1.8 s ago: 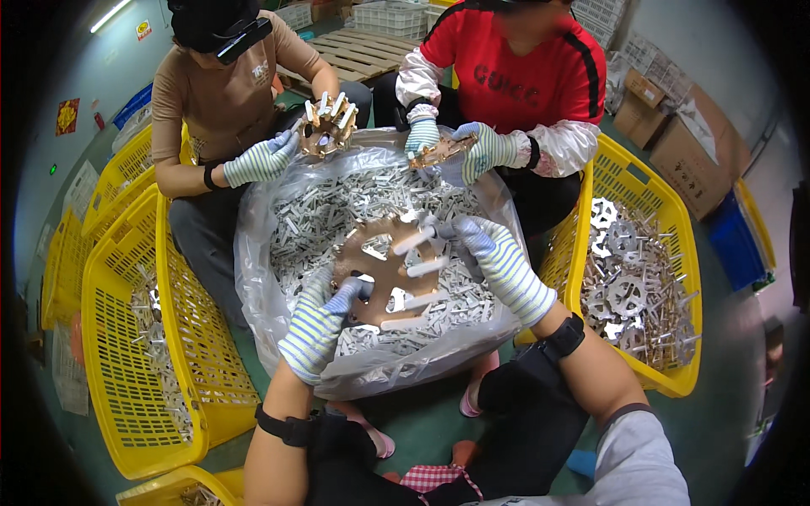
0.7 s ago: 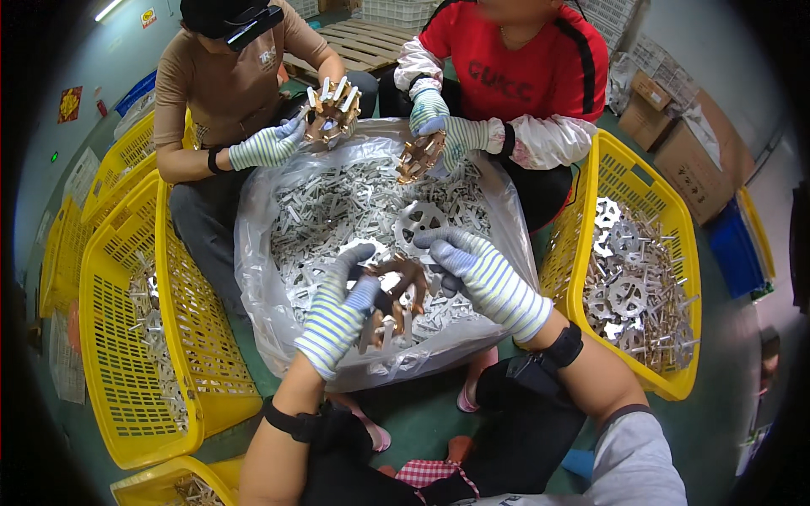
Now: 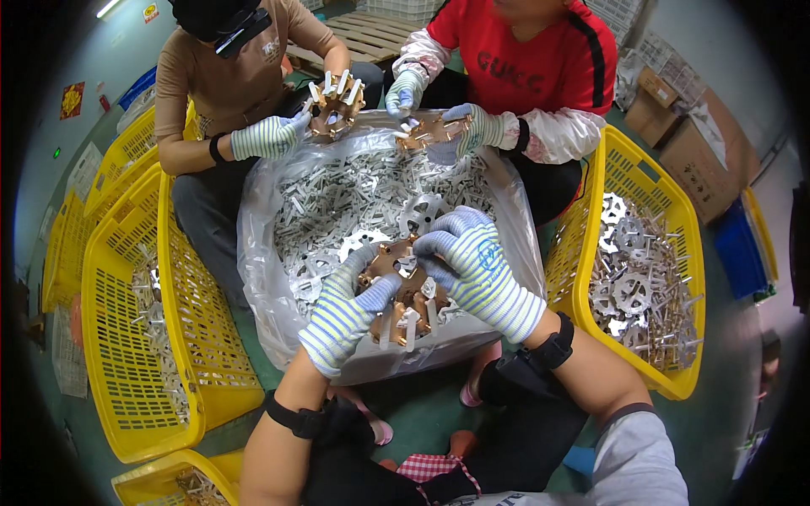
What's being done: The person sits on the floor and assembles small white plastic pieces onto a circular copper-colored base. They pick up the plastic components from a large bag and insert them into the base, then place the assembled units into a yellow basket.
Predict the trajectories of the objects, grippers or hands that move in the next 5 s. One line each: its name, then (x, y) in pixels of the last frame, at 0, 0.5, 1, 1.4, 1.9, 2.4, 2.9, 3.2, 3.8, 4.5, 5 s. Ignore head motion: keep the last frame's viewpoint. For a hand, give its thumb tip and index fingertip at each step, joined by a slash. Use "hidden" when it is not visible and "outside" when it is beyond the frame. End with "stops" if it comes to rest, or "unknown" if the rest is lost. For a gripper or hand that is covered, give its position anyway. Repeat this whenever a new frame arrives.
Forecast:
copper-colored circular base: (405, 288) (406, 291) (402, 292) (380, 275) (346, 260) (359, 272) (397, 277) (409, 280) (378, 281) (375, 277) (410, 310)
left hand: (394, 278)/(386, 253) (399, 282)/(400, 249) (407, 279)/(393, 261) (351, 242)/(351, 241) (314, 236)/(315, 231) (315, 248)/(322, 236) (369, 262)/(372, 245) (387, 271)/(387, 247) (367, 257)/(358, 247) (330, 247)/(334, 229) (416, 263)/(413, 250)
right hand: (430, 264)/(427, 250) (415, 283)/(415, 265) (409, 298)/(398, 282) (428, 243)/(425, 233) (414, 331)/(409, 317) (424, 286)/(414, 266) (418, 274)/(413, 254) (412, 282)/(407, 264) (402, 267)/(399, 249) (424, 328)/(419, 324) (427, 250)/(437, 249)

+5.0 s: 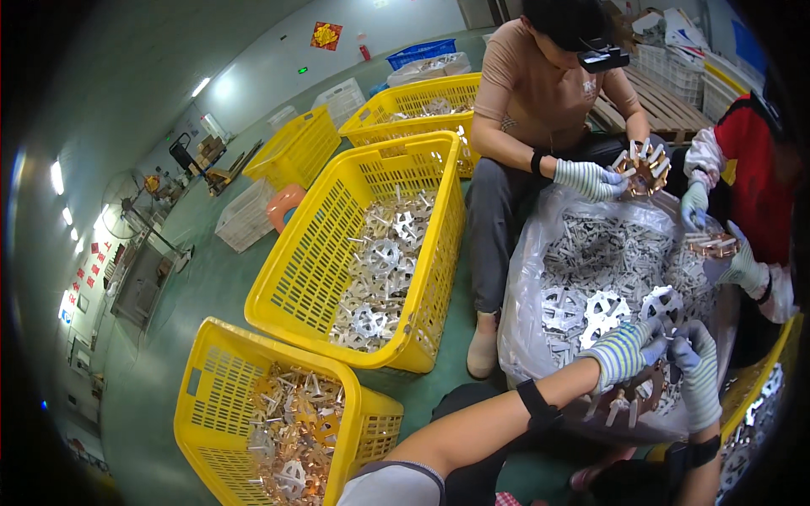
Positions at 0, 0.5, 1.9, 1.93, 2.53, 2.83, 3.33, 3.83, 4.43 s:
copper-colored circular base: (637, 377) (627, 382) (649, 346) (652, 342) (626, 321) (629, 337) (629, 344) (639, 365) (647, 367)
left hand: (662, 344)/(661, 332) (659, 342)/(653, 336) (658, 362)/(662, 333) (659, 363)/(662, 333) (628, 294)/(619, 279) (632, 308)/(627, 300) (626, 308)/(628, 300) (638, 337)/(638, 330) (647, 344)/(653, 335)
right hand: (679, 338)/(682, 341) (676, 364)/(673, 336) (652, 368)/(655, 351) (650, 368)/(653, 351) (632, 368)/(633, 359) (599, 415)/(593, 406) (646, 369)/(647, 362) (696, 339)/(693, 318) (658, 362)/(665, 347)

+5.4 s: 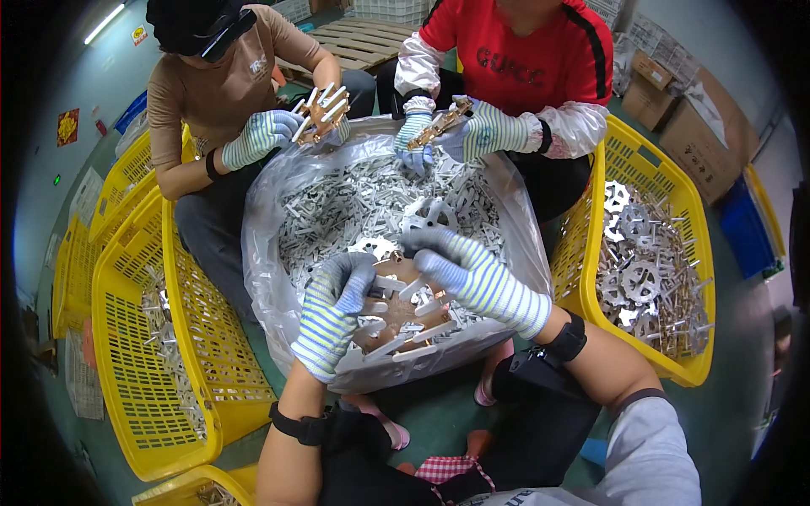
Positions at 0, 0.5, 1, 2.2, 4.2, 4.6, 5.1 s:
copper-colored circular base: (400, 307) (410, 319) (414, 306) (422, 275) (398, 247) (417, 299) (414, 298)
left hand: (365, 265)/(370, 260) (389, 285)/(378, 272) (382, 300)/(382, 279) (381, 281)/(371, 261) (352, 264)/(350, 234) (375, 278)/(361, 245) (387, 287)/(387, 270)
right hand: (423, 257)/(406, 240) (418, 273)/(400, 263) (436, 258)/(415, 245) (457, 231)/(436, 218) (464, 258)/(455, 207) (446, 258)/(433, 235) (441, 271)/(443, 232)

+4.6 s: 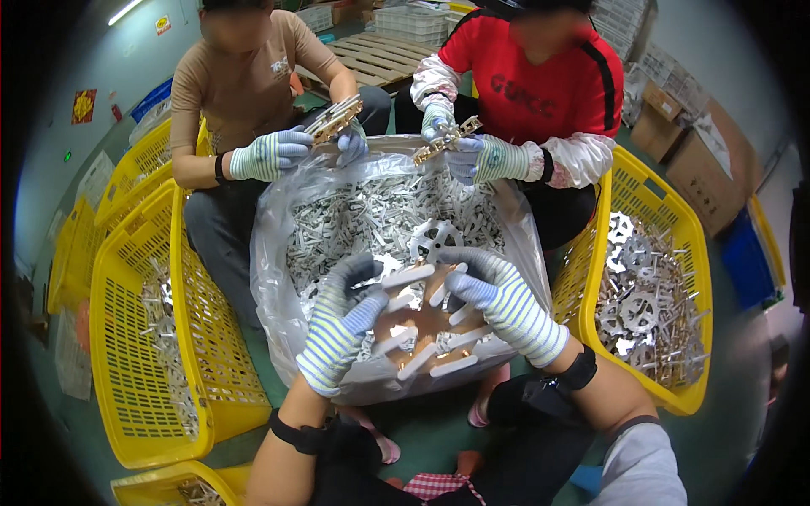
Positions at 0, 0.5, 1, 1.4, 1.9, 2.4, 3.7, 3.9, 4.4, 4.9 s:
copper-colored circular base: (420, 316) (418, 315) (421, 325) (426, 343) (434, 345) (424, 369) (429, 365) (423, 343) (429, 332) (427, 325)
left hand: (382, 293)/(371, 261) (393, 303)/(394, 287) (408, 319)/(409, 300) (409, 331)/(411, 315) (408, 327)/(416, 315) (403, 351)/(403, 340) (409, 339)/(412, 331) (394, 321)/(397, 310) (395, 312)/(397, 301) (385, 300)/(387, 289)
right hand: (451, 279)/(440, 256) (446, 291)/(450, 255) (436, 318)/(431, 297) (435, 327)/(421, 313) (451, 331)/(447, 313) (434, 361)/(413, 333) (436, 339)/(422, 329) (455, 299)/(441, 289) (447, 317)/(442, 301) (461, 321)/(457, 299)

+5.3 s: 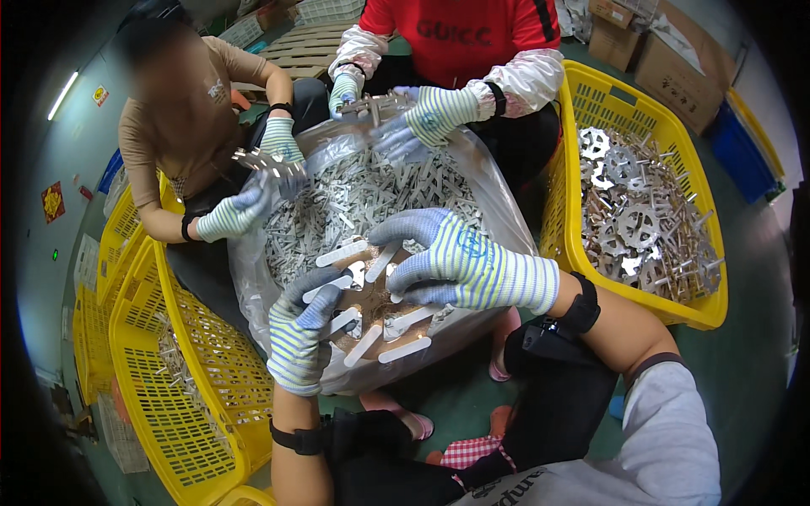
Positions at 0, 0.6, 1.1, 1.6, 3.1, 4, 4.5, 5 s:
copper-colored circular base: (377, 304) (352, 304) (323, 259) (615, 214) hidden hidden hidden hidden
copper-colored circular base: hidden hidden hidden hidden outside (321, 269) (310, 276) (372, 288)
left hand: (333, 287)/(335, 272) (299, 285)/(304, 268) (337, 295)/(296, 232) (314, 275)/(329, 249) outside (285, 250)/(300, 234) (290, 264)/(286, 232) (367, 242)/(374, 237)
right hand: (414, 300)/(399, 286) (401, 335)/(397, 315) (406, 265)/(379, 237) (618, 198)/(618, 192) (352, 291)/(357, 288) (440, 325)/(432, 323) (394, 249)/(387, 241) (397, 263)/(380, 258)

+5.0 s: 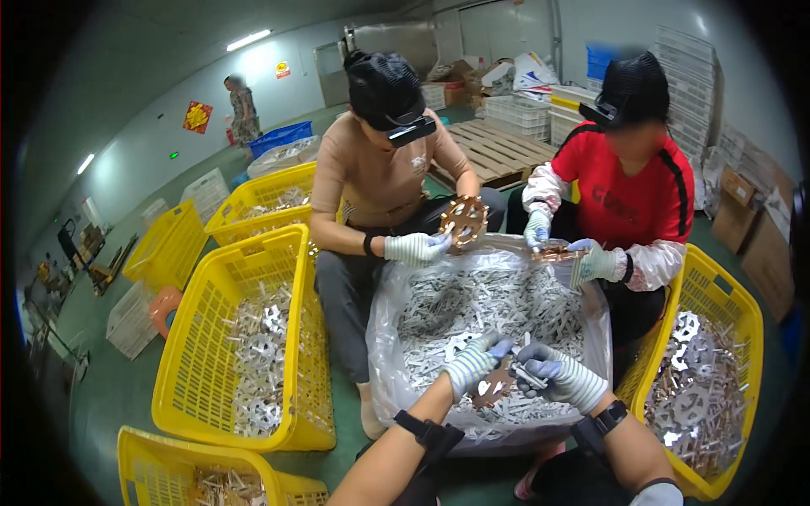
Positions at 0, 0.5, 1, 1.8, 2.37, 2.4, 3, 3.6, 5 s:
copper-colored circular base: (496, 377) (487, 373) (486, 367) (509, 378) (516, 375) (516, 375) (494, 356) (498, 327) (472, 365)
small white plastic piece: (529, 376) (526, 362) (528, 358) (531, 349) (519, 361) (520, 361) (499, 339) (501, 305) hidden
left hand: (513, 345)/(514, 344) (510, 345)/(505, 343) (494, 346)/(489, 331) (503, 356)/(506, 337) (516, 369)/(522, 349) (518, 370)/(522, 349) (492, 327)/(487, 322) (497, 303)/(493, 295) (478, 344)/(479, 349)
right hand: (535, 366)/(522, 359) (540, 350)/(528, 347) (538, 354)/(528, 348) (538, 360)/(536, 351) (529, 375)/(527, 363) (529, 375)/(527, 363) (543, 352)/(540, 346) (545, 429)/(538, 433) (532, 324)/(524, 322)

